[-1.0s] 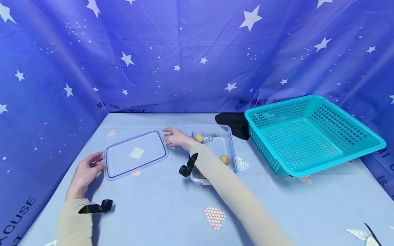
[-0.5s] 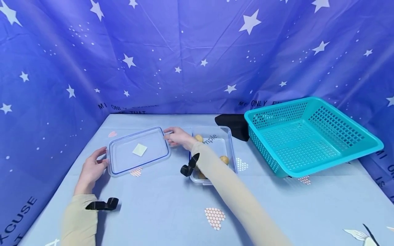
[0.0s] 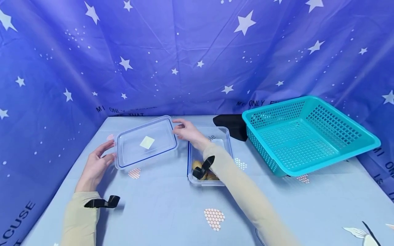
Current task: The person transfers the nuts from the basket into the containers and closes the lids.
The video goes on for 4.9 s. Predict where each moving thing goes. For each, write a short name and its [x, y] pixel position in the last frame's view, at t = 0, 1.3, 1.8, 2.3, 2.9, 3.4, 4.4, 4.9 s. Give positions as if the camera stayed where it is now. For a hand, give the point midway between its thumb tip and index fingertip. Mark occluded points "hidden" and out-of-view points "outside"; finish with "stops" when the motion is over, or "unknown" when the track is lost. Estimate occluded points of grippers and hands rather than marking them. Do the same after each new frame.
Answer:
clear plastic lid with blue seal: [147, 143] [196, 137] [203, 123] [205, 122] [206, 138] [208, 141] [205, 145] [203, 136]
left hand: [117, 147] [165, 136] [169, 124] [166, 126] [179, 140] [183, 144] [191, 135] [188, 132]
right hand: [174, 127] [231, 130] [242, 119] [246, 116] [238, 137] [239, 135] [236, 129] [230, 133]

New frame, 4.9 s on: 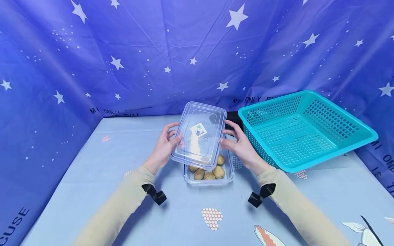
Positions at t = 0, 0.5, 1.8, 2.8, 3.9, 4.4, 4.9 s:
clear plastic lid with blue seal: [199, 135] [206, 139] [207, 152] stops
left hand: [183, 130] [188, 136] [192, 150] [191, 147] [191, 147] [191, 148] [188, 147]
right hand: [226, 130] [228, 131] [227, 142] [228, 141] [227, 133] stops

